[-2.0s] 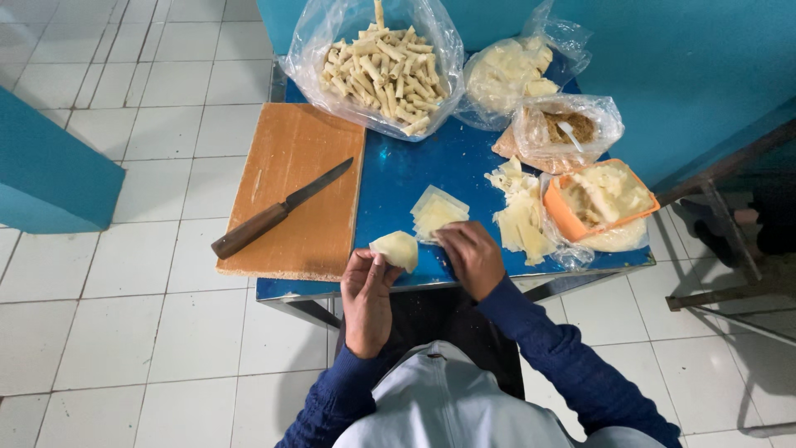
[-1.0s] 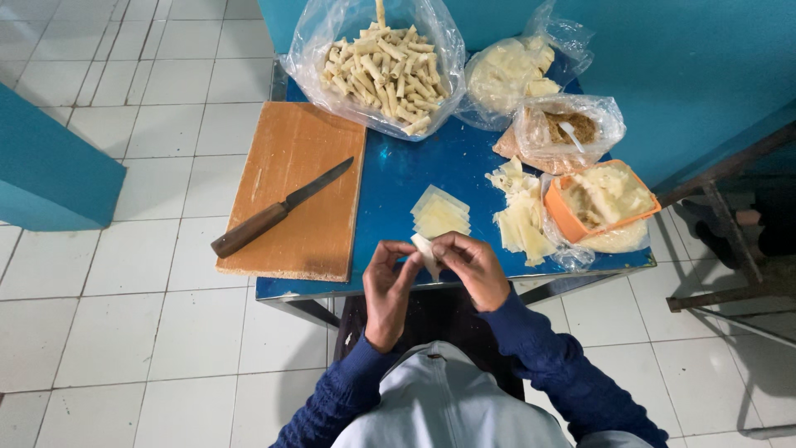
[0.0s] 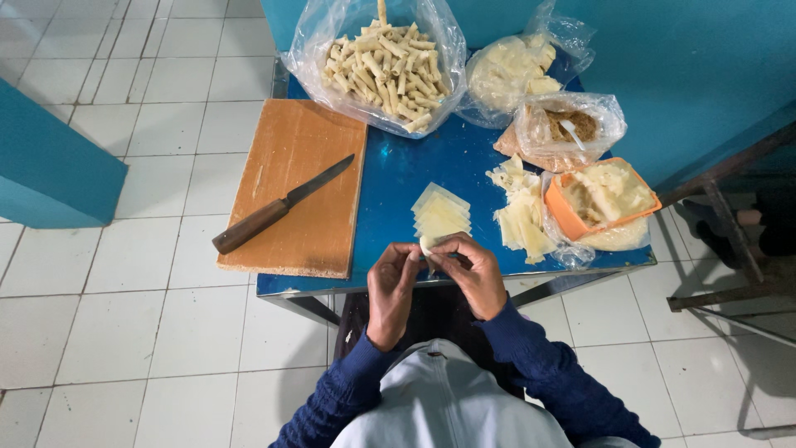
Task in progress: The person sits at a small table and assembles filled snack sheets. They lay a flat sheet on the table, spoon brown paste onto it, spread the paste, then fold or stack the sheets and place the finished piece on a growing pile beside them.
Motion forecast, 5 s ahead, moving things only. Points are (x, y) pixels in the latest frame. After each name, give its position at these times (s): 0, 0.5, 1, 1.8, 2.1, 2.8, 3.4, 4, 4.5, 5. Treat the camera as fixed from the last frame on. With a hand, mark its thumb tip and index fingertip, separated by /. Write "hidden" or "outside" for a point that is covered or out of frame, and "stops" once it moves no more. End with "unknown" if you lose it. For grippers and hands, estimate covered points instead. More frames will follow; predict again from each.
thin pale pastry sheet: (427, 248) (422, 251) (413, 258) (399, 270) (383, 262) (442, 253) (440, 251) (447, 254) stops
thin pale pastry sheet: hidden hidden (453, 240) (477, 224) (441, 240) (441, 231) hidden hidden hidden hidden
left hand: (421, 255)/(421, 251) (416, 256)/(418, 254) (380, 254)/(389, 257) (396, 268)/(388, 267) (381, 269)/(380, 248) (432, 250)/(428, 239) (429, 258)/(426, 242) stops
right hand: (431, 260)/(430, 256) (435, 255)/(436, 254) (486, 234)/(482, 232) (486, 225)/(485, 221) (439, 256)/(434, 249) (448, 249)/(461, 245) (453, 248)/(463, 232) (587, 244)/(614, 212) (602, 241)/(607, 218) (606, 238)/(601, 228)

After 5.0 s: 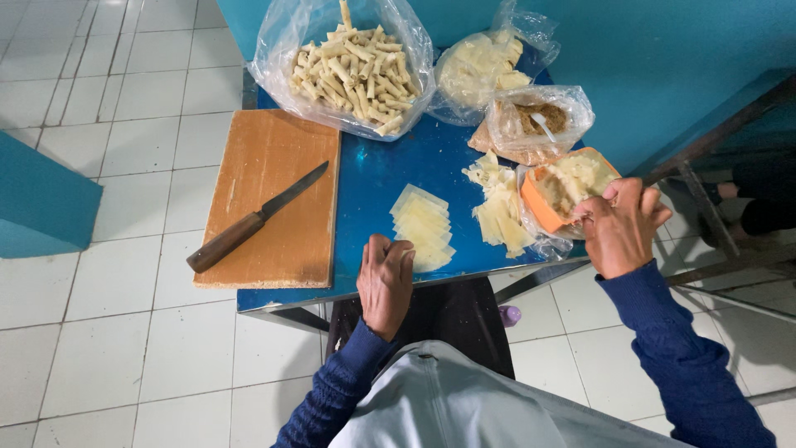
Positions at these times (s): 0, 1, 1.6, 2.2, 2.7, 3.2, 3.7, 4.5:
left hand: (410, 254)/(408, 247) (410, 254)/(408, 246) (408, 258)/(408, 244) (429, 272)/(408, 234) (430, 276)/(408, 235) (422, 255)/(406, 218) (430, 252)/(406, 216) (429, 253)/(405, 217)
right hand: (586, 226)/(581, 216) (587, 230)/(576, 214) (585, 235)/(562, 207) (466, 258)/(429, 234) (475, 243)/(435, 228) (467, 241)/(421, 225) (468, 216)/(430, 195) (459, 201)/(414, 194)

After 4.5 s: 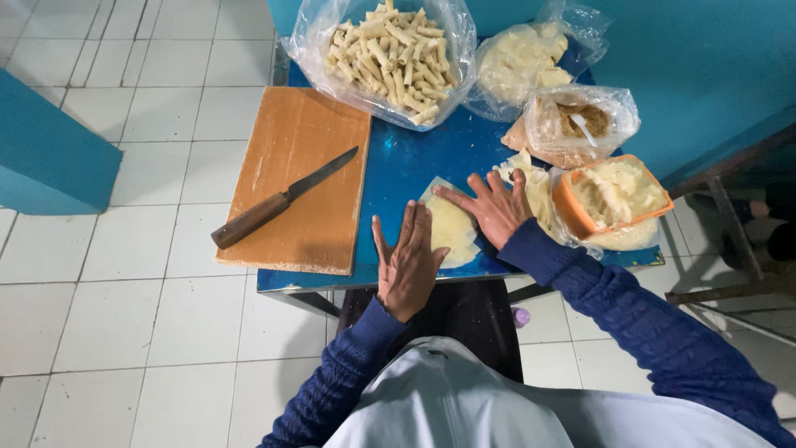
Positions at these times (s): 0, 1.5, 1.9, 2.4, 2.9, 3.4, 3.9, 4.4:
white plastic spoon: (583, 127) (583, 127) (575, 121) (600, 133) (604, 127) (469, 231) (458, 253) (504, 203)
left hand: (446, 249)/(425, 210) (434, 245)/(421, 208) (433, 241)/(420, 206) (419, 255)/(407, 245) (417, 251)/(414, 254) (419, 253)/(412, 240) (420, 254)/(416, 237) (428, 253)/(421, 232)
right hand: (481, 198)/(435, 187) (508, 224)/(489, 208) (570, 140)/(577, 122) (615, 124)/(602, 125) (625, 136)/(616, 127) (503, 237)/(493, 230) (497, 271)/(480, 254) (545, 232)/(532, 216)

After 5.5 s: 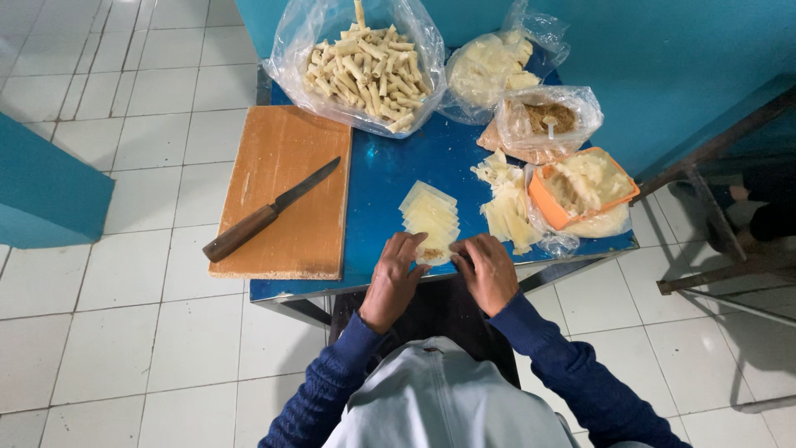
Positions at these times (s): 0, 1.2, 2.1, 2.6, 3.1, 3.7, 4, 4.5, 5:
thin pale pastry sheet: (433, 254) (430, 254) (428, 253) (426, 252) (425, 250) (427, 229) (424, 226) hidden hidden
left hand: (426, 268)/(425, 234) (430, 275)/(422, 245) (418, 246)/(421, 243) (421, 248)/(422, 247) (421, 246)/(422, 245) (410, 269)/(422, 244) (409, 275)/(424, 244) (405, 272)/(422, 242) (412, 253)/(400, 247)
right hand: (456, 257)/(457, 247) (447, 265)/(440, 246) (444, 255)/(432, 244) (434, 253)/(436, 246) (434, 248)/(435, 240) (453, 235)/(422, 205) (422, 233)/(408, 196) (486, 45)/(487, 4) (544, 144)/(550, 141)

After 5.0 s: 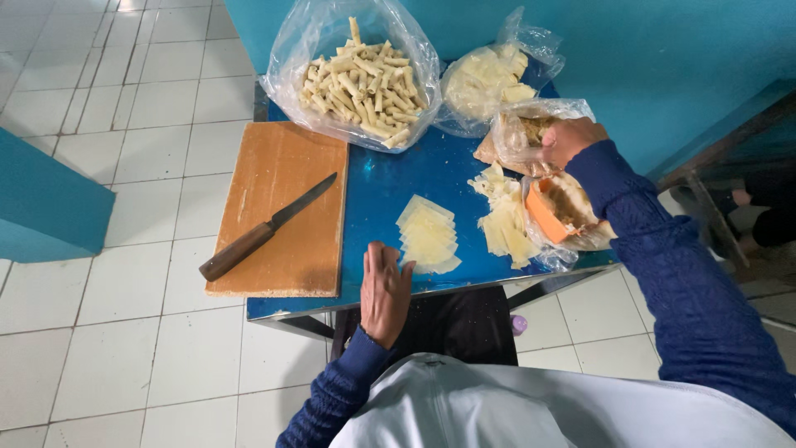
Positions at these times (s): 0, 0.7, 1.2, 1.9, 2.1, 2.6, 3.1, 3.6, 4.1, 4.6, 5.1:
white plastic spoon: hidden (564, 131) (571, 131) (452, 250) (451, 251) (455, 246) (455, 244) (561, 127) (546, 136) stops
left hand: (411, 265)/(398, 259) (408, 260)/(405, 263) (408, 261)/(403, 249) (418, 258)/(405, 235) (418, 255)/(405, 232) (416, 257)/(405, 232) (415, 257)/(405, 233) (422, 265)/(409, 234) (423, 274)/(415, 243) (424, 276)/(418, 248) (429, 276)/(422, 250)
right hand: (542, 153)/(548, 150) (587, 121)/(584, 123) (614, 136)/(610, 133) (490, 249)/(488, 245) (490, 253)/(486, 249) (491, 247)/(489, 243) (488, 248)/(485, 243) (604, 131)/(601, 132) (465, 263)/(468, 246) (459, 254)/(460, 248) (454, 266)/(445, 256)

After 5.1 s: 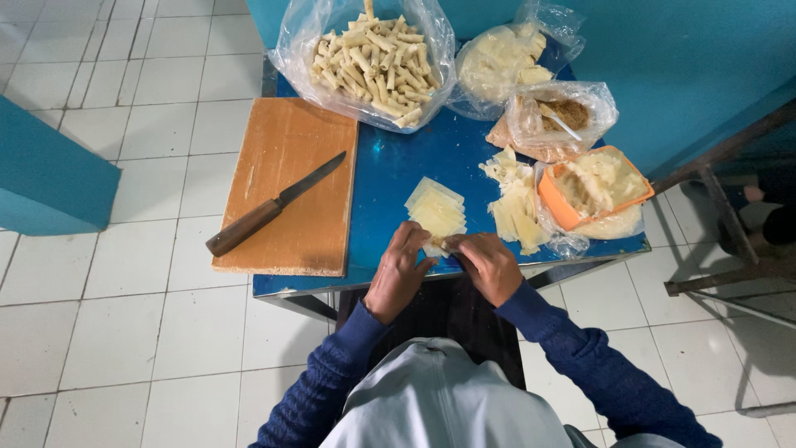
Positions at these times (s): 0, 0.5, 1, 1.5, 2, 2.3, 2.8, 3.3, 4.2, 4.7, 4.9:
thin pale pastry sheet: (437, 245) (438, 237) (434, 239) (435, 237) (433, 238) (429, 235) (431, 218) (446, 177) hidden hidden hidden
torn pastry scrap: (509, 218) (509, 218) (509, 218) (509, 218) (509, 218) (509, 218) (509, 218) (509, 219) (509, 220) (484, 243) (458, 244)
left hand: (434, 262)/(428, 235) (425, 245)/(429, 240) (428, 241)/(430, 238) (428, 237)/(428, 235) (425, 227)/(425, 229) (418, 244)/(420, 231) (430, 265)/(431, 242) (423, 266)/(439, 241) (418, 267)/(434, 246) (444, 257)/(440, 236) (450, 249)/(450, 246)
right hand: (460, 252)/(452, 242) (447, 228)/(446, 223) (444, 245)/(440, 232) (441, 239)/(443, 233) (440, 237)/(443, 228) (453, 242)/(438, 222) (453, 211)/(423, 185) (446, 170)/(446, 137) (525, 230)/(529, 228) (503, 239)/(498, 232) (479, 238)/(470, 236)

